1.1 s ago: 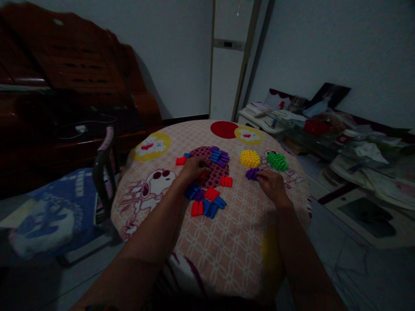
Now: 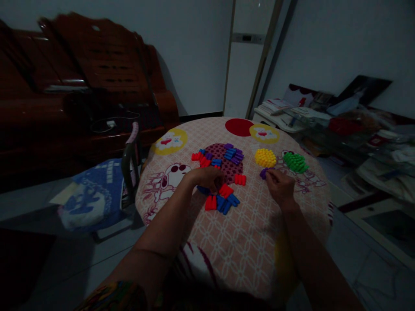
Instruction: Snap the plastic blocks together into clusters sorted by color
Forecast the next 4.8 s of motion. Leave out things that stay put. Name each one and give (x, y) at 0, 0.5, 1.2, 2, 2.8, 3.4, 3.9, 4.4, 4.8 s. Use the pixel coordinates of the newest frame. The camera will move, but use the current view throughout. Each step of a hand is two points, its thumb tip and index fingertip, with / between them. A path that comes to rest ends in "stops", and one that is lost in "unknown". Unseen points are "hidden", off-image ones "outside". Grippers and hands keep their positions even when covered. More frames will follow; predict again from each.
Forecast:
purple plastic block: (213, 189) (242, 178) (258, 172) (279, 176) hidden hidden hidden hidden hidden
purple plastic block: (235, 161) (235, 161) (235, 161) (235, 161) (235, 161) (236, 161) (253, 171) (266, 173) (271, 175)
left hand: (213, 194)/(220, 189) (241, 182)/(247, 171) (244, 176)/(249, 165) (229, 181)/(233, 182) (223, 169)/(227, 168) (232, 164)/(237, 159) (249, 177)/(247, 178) (249, 173)/(252, 170) (243, 169)/(245, 168)
right hand: (267, 174)/(265, 176) (246, 178)/(245, 179) (264, 171)/(264, 178) (283, 174)/(284, 181) (288, 172)/(290, 183) (287, 172)/(288, 183) (256, 175)/(253, 169) (267, 173)/(267, 173) (273, 178)/(275, 177)

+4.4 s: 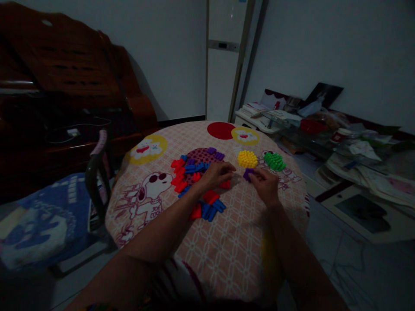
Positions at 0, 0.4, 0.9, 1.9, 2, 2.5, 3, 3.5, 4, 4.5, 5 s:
purple plastic block: (219, 156) (219, 156) (219, 156) (245, 177) (243, 177) (242, 180) (260, 177) (257, 178) hidden hidden hidden
purple plastic block: (212, 150) (212, 150) (212, 150) (212, 150) (212, 150) (212, 150) (212, 150) (212, 150) (212, 151) (225, 158) (247, 173)
left hand: (232, 176)/(235, 173) (226, 172)/(228, 172) (218, 166)/(220, 165) (242, 178)/(243, 179) (243, 179)/(242, 179) (244, 183)/(246, 171) (227, 168)/(230, 164) (227, 169)/(230, 166) (210, 151)/(212, 144) (223, 162)/(225, 154) (243, 182)/(249, 168)
right hand: (249, 175)/(250, 174) (255, 178)/(257, 178) (249, 181)/(254, 180) (248, 177)/(247, 177) (245, 180)/(245, 180) (240, 189)/(240, 178) (257, 183)/(263, 177) (252, 183)/(258, 177) (267, 174)/(268, 175) (267, 173)/(267, 174) (244, 179)/(246, 176)

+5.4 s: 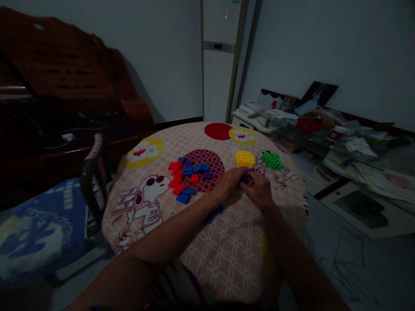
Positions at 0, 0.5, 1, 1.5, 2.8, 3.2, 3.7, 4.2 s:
purple plastic block: (245, 176) (265, 179) (259, 180) hidden hidden hidden hidden hidden
purple plastic block: (207, 175) (207, 175) (207, 175) (207, 175) (241, 182) (253, 182) stops
left hand: (242, 183)/(249, 171) (231, 175)/(235, 161) (230, 175)/(235, 163) (198, 161)/(203, 158) (237, 183)/(239, 181) (227, 173)/(230, 171) (193, 158)/(195, 156) (185, 163)/(188, 160)
right hand: (242, 182)/(242, 179) (262, 184)/(266, 177) (255, 186)/(260, 176) (261, 180)/(265, 176) (245, 183)/(244, 182) (253, 182)/(253, 182) (251, 182)/(253, 183) (256, 180)/(257, 181)

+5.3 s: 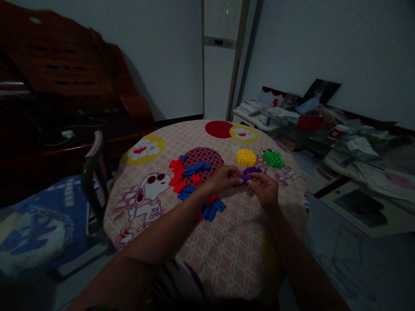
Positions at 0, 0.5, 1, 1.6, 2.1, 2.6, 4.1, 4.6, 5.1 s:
purple plastic block: (246, 177) (264, 182) hidden hidden hidden hidden hidden hidden hidden
blue plastic block: (199, 166) (199, 166) (199, 166) (199, 166) (199, 166) (199, 165) (277, 173) (275, 175) (271, 176)
left hand: (245, 183)/(242, 179) (237, 180)/(238, 177) (234, 177)/(235, 175) (229, 173)/(229, 170) (195, 156)/(196, 154) (204, 167)/(201, 167) (206, 164)/(209, 159) (207, 168)/(211, 165) (206, 169)/(209, 165)
right hand: (247, 181)/(248, 176) (269, 180)/(269, 180) (273, 176)/(268, 183) (267, 171)/(267, 183) (275, 175)/(269, 178) (274, 175)/(269, 179) (280, 174)/(282, 172) (282, 172)/(284, 170) (274, 177)/(273, 173)

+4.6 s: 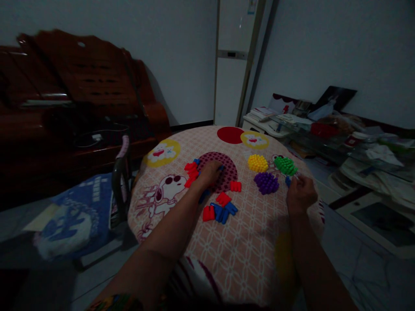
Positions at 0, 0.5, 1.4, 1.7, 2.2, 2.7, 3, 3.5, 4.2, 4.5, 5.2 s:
blue plastic block: (220, 168) (219, 169) (228, 168) (251, 179) (305, 173) (295, 180) (294, 181) (296, 182) (296, 182) hidden hidden
blue plastic block: (231, 209) (231, 209) (231, 209) (231, 209) (231, 209) (231, 209) (231, 209) (231, 209) (235, 206) (270, 183) (299, 182)
left hand: (220, 171)/(224, 169) (219, 172)/(222, 168) (229, 171)/(232, 163) (249, 181)/(252, 171) (236, 177)/(241, 171) (233, 180)/(237, 178) (233, 180)/(237, 178) (233, 187)/(235, 184) (228, 179)/(230, 176) stops
right hand: (295, 178)/(298, 177) (287, 183)/(285, 179) (297, 178)/(297, 176) (264, 182)/(260, 180) (309, 176)/(305, 178) (299, 177)/(296, 180) (301, 178)/(296, 184) (276, 181)/(274, 185) (234, 208)/(235, 206) (268, 184)/(272, 182) (303, 180)/(302, 176)

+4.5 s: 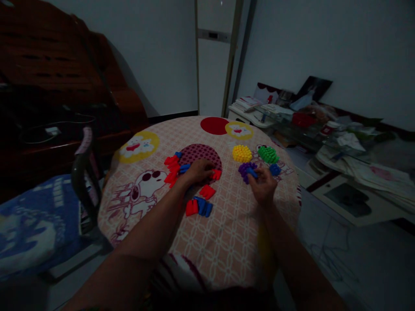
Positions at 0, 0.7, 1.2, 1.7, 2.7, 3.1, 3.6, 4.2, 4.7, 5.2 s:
blue plastic block: (252, 173) (279, 170) (278, 169) (277, 170) hidden hidden hidden hidden hidden hidden
blue plastic block: (184, 168) (184, 168) (184, 168) (184, 168) (186, 168) (187, 168) (222, 172) (282, 159) (283, 174) (281, 171)
left hand: (212, 172)/(214, 170) (212, 172)/(214, 170) (211, 172)/(214, 170) (211, 172)/(214, 170) (207, 167)/(210, 163) (187, 173)/(186, 168) (225, 166)/(223, 170) (225, 167)/(227, 165) (224, 168)/(225, 166) (222, 168)/(224, 167)
right hand: (250, 174)/(253, 172) (283, 169)/(282, 165) (283, 166)/(281, 163) (283, 162)/(277, 164) (288, 164)/(284, 164) (267, 166)/(264, 168) (228, 180)/(224, 170) (281, 164)/(281, 165) (290, 171)/(287, 175) (278, 175)/(281, 170)

